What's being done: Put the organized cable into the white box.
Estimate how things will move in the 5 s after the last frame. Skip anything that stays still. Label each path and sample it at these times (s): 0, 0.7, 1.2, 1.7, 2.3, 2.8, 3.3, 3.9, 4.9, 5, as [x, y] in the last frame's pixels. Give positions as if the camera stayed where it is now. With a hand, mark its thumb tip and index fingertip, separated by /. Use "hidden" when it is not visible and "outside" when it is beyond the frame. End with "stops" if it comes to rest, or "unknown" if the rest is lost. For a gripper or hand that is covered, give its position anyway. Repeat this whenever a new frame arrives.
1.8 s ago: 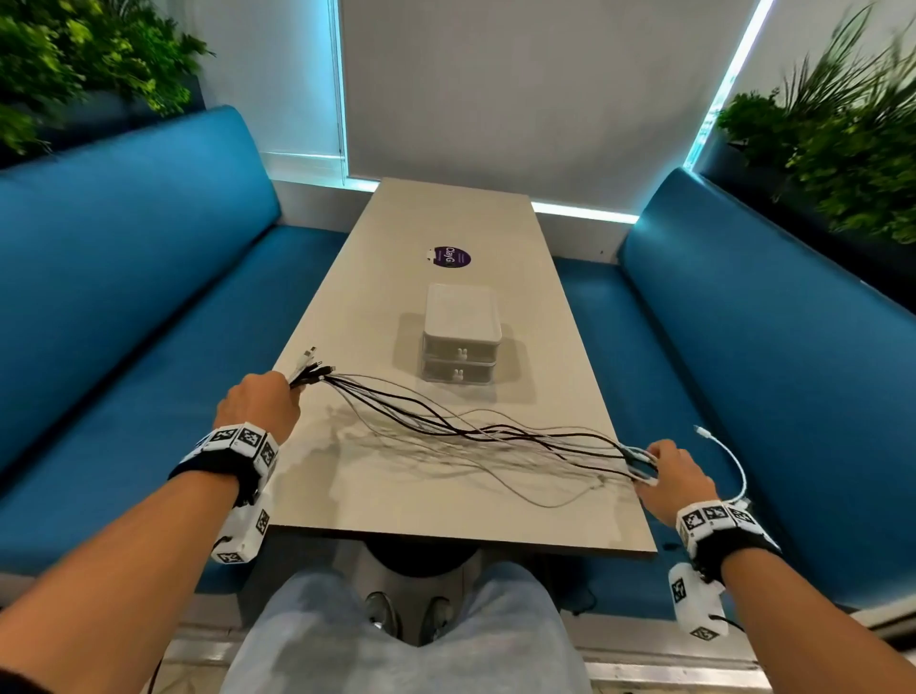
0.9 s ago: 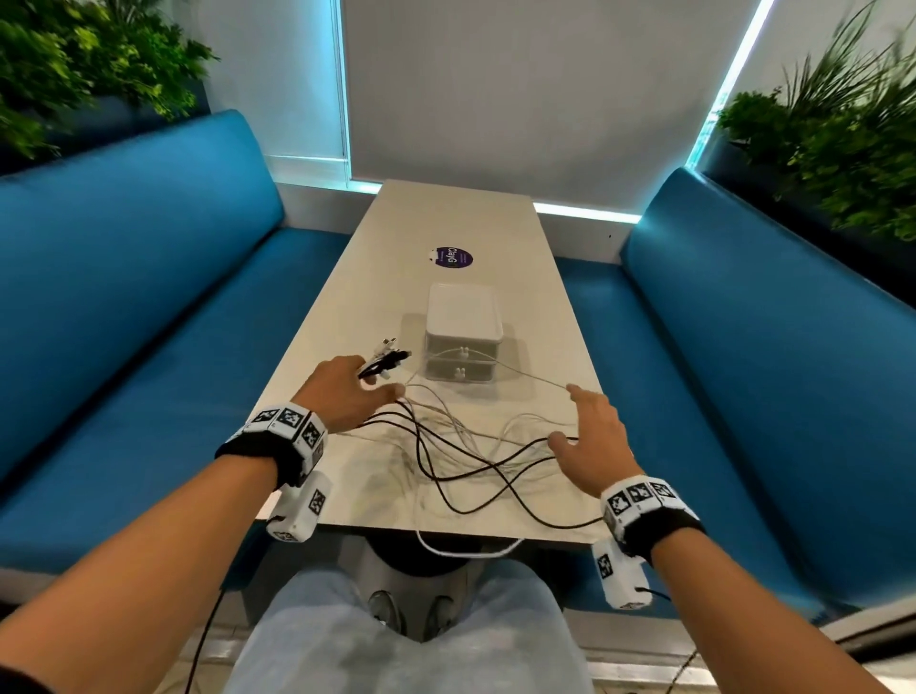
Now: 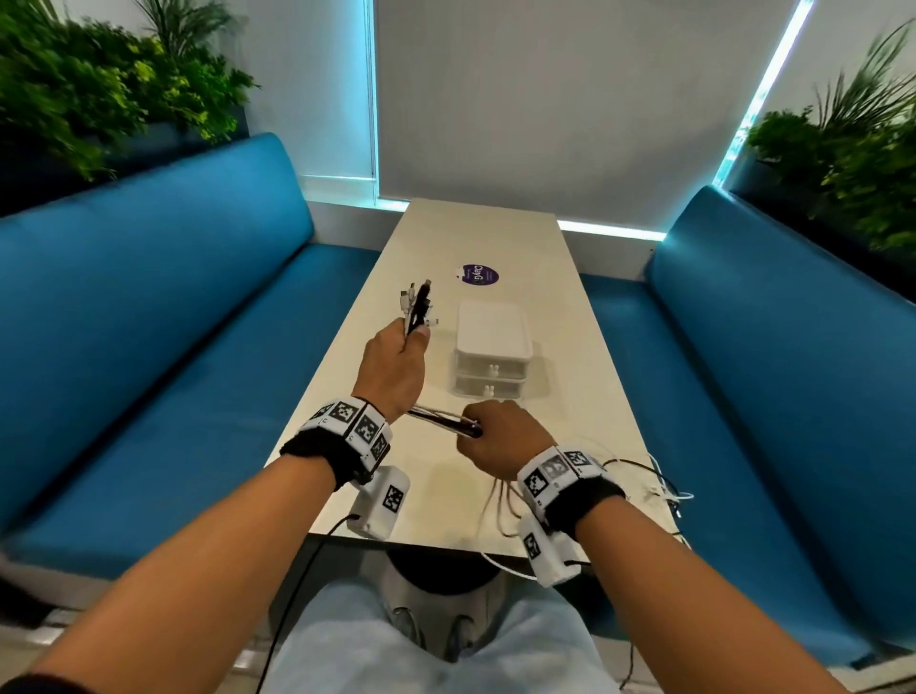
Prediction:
bundle of black and white cables: [455, 422] [498, 435] [515, 453] [513, 468] [518, 478] [447, 425] [431, 450] [424, 447] [441, 503] [449, 498]
left hand: [421, 324]/[424, 345] [337, 268]/[339, 290] [353, 265]/[355, 284] [378, 278]/[381, 277] [413, 291]/[418, 300] [439, 328]/[447, 328] [419, 364]/[425, 384] [392, 383]/[403, 394] [448, 432]/[449, 436] [460, 449]/[455, 448]
right hand: [462, 438]/[470, 442] [673, 526]/[683, 542] [696, 579]/[706, 591] [694, 567]/[702, 557] [644, 552]/[663, 455] [413, 451]/[425, 388] [414, 457]/[420, 473] [424, 470]/[438, 475] [462, 508]/[473, 517] [465, 501]/[477, 510]

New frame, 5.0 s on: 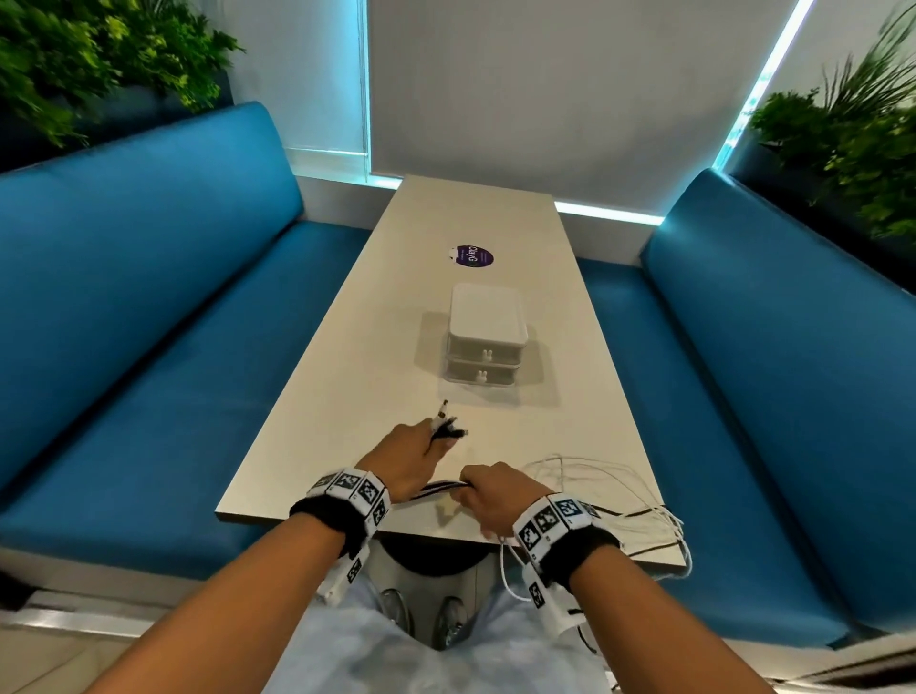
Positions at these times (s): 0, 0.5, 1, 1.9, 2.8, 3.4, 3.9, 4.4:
bundle of black and white cables: [439, 486] [468, 475] [469, 472] [463, 452] [448, 454] [446, 472] [424, 503] [426, 495]
left hand: [452, 436]/[446, 435] [447, 484]/[446, 471] [429, 476]/[436, 467] [439, 444]/[417, 460] [456, 458]/[444, 488] [452, 415]/[448, 433] [447, 410]/[445, 437] [446, 417]/[433, 447]
right hand: [456, 489]/[468, 498] [477, 481]/[477, 477] [484, 478]/[491, 474] [482, 482]/[480, 506] [449, 512]/[450, 516] [450, 507]/[463, 505] [438, 528]/[455, 548] [445, 511]/[470, 525]

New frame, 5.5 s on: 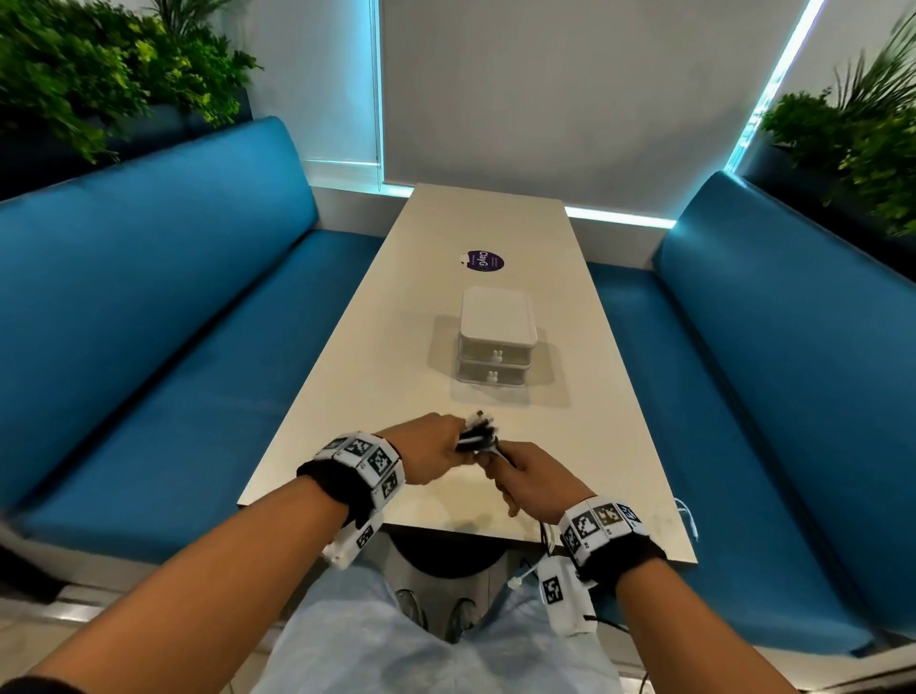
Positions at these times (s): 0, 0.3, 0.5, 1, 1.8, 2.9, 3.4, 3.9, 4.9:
bundle of black and white cables: [479, 441] [459, 417] [453, 408] [470, 432] [474, 438] [480, 430] [483, 432] [470, 426] [450, 366]
left hand: [478, 451]/[468, 445] [435, 392]/[423, 398] [433, 361]/[422, 365] [459, 400]/[450, 386] [467, 438]/[457, 431] [491, 425]/[478, 433] [524, 457]/[475, 459] [494, 430]/[476, 458] [456, 345]/[469, 370]
right hand: [483, 458]/[495, 481] [485, 500]/[496, 522] [477, 521]/[489, 545] [428, 562]/[465, 582] [456, 472]/[463, 450] [465, 462]/[471, 475] [484, 476]/[472, 480] [463, 472]/[461, 438] [455, 451]/[453, 464]

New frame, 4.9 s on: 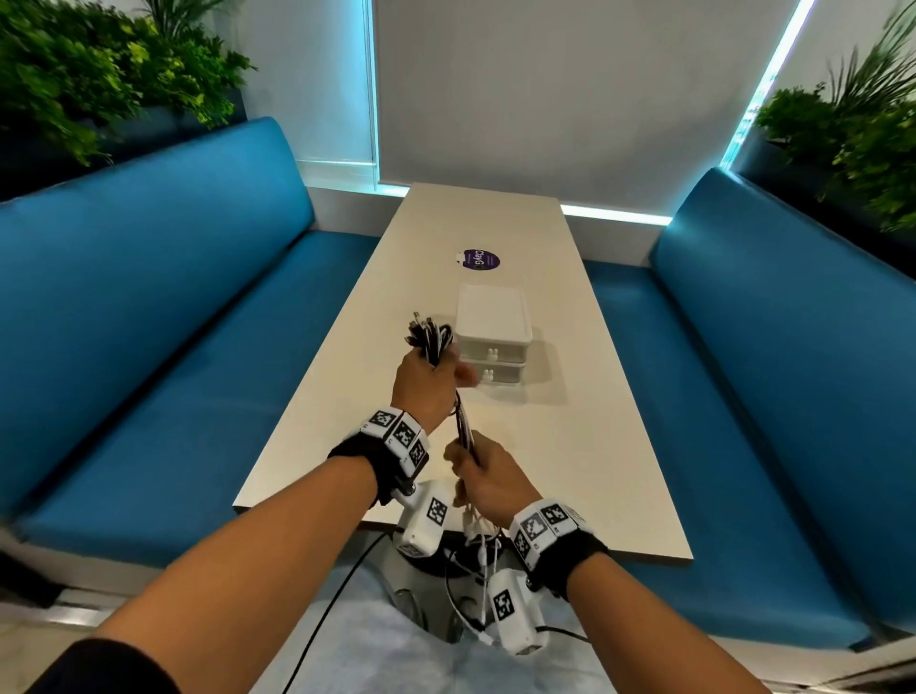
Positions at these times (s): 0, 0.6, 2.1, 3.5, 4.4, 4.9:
bundle of black and white cables: [444, 365] [438, 389] [482, 462] [469, 406] [466, 434] [460, 447]
left hand: [449, 343]/[463, 369] [454, 381]/[448, 391] [468, 479]/[475, 466] [481, 410]/[466, 424] [498, 451]/[492, 445] [472, 477]/[459, 476]
right hand: [450, 450]/[448, 463] [453, 492]/[471, 511] [481, 477]/[503, 485] [487, 429]/[490, 440] [469, 492]/[505, 406] [441, 462]/[479, 427]

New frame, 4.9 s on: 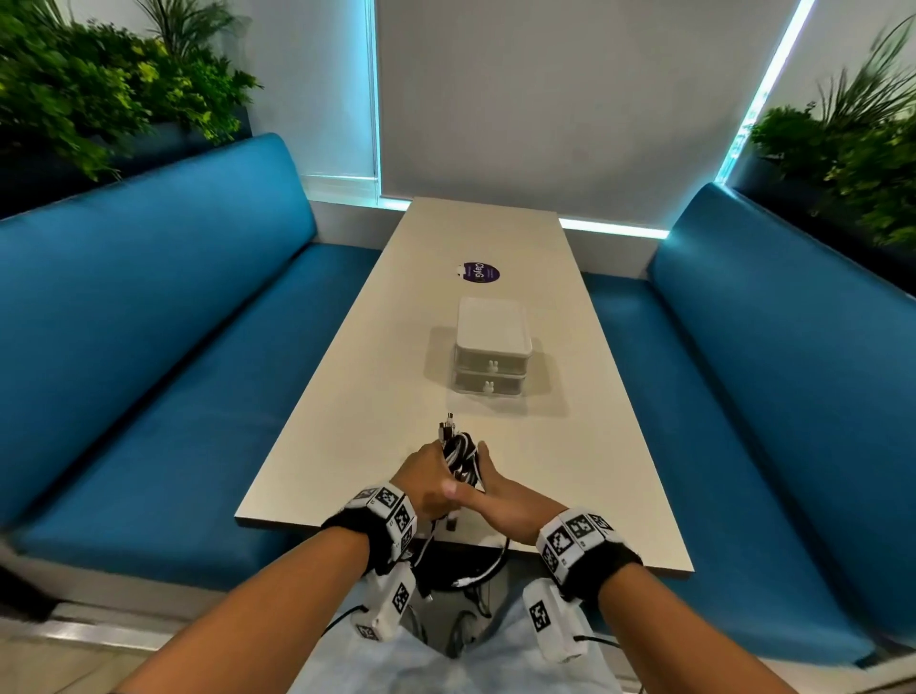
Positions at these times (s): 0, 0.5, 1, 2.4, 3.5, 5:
bundle of black and white cables: [461, 458] [453, 443] [457, 427] [452, 415] [464, 463] [465, 451]
left hand: [472, 488]/[459, 487] [475, 463]/[468, 460] [476, 441]/[470, 445] [467, 433]/[466, 429] [453, 492]/[465, 465] [474, 479]/[467, 481]
right hand: [443, 473]/[480, 438] [468, 433]/[451, 440] [443, 508]/[464, 428] [458, 519]/[468, 531] [478, 488]/[479, 476] [482, 485]/[464, 485]

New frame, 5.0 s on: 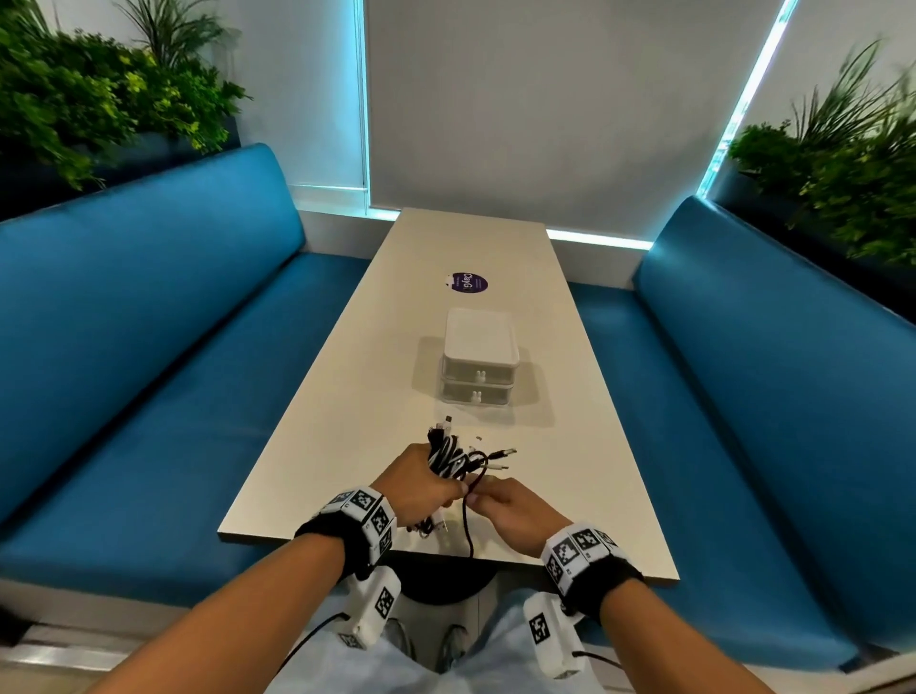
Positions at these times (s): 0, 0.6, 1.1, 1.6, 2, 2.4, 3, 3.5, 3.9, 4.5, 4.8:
bundle of black and white cables: [452, 462] [460, 471] [449, 422] [441, 436] [456, 507] [478, 526] [472, 516] [477, 514] [473, 505] [486, 518] [470, 494]
left hand: [462, 490]/[455, 492] [453, 502]/[458, 484] [454, 443]/[452, 442] [452, 456]/[441, 453] [445, 522]/[446, 502] [455, 505]/[480, 492] [442, 505]/[448, 496] [457, 518]/[463, 494] [454, 525]/[452, 518] [464, 490]/[469, 465] [434, 497]/[448, 480]
right hand: [469, 496]/[452, 496] [477, 508]/[468, 506] [434, 522]/[443, 456] [467, 492]/[469, 522] [495, 509]/[478, 505] [449, 482]/[448, 464] [456, 550]/[463, 541] [462, 552]/[475, 538] [476, 522]/[477, 505] [439, 527]/[468, 522] [448, 534]/[467, 527]

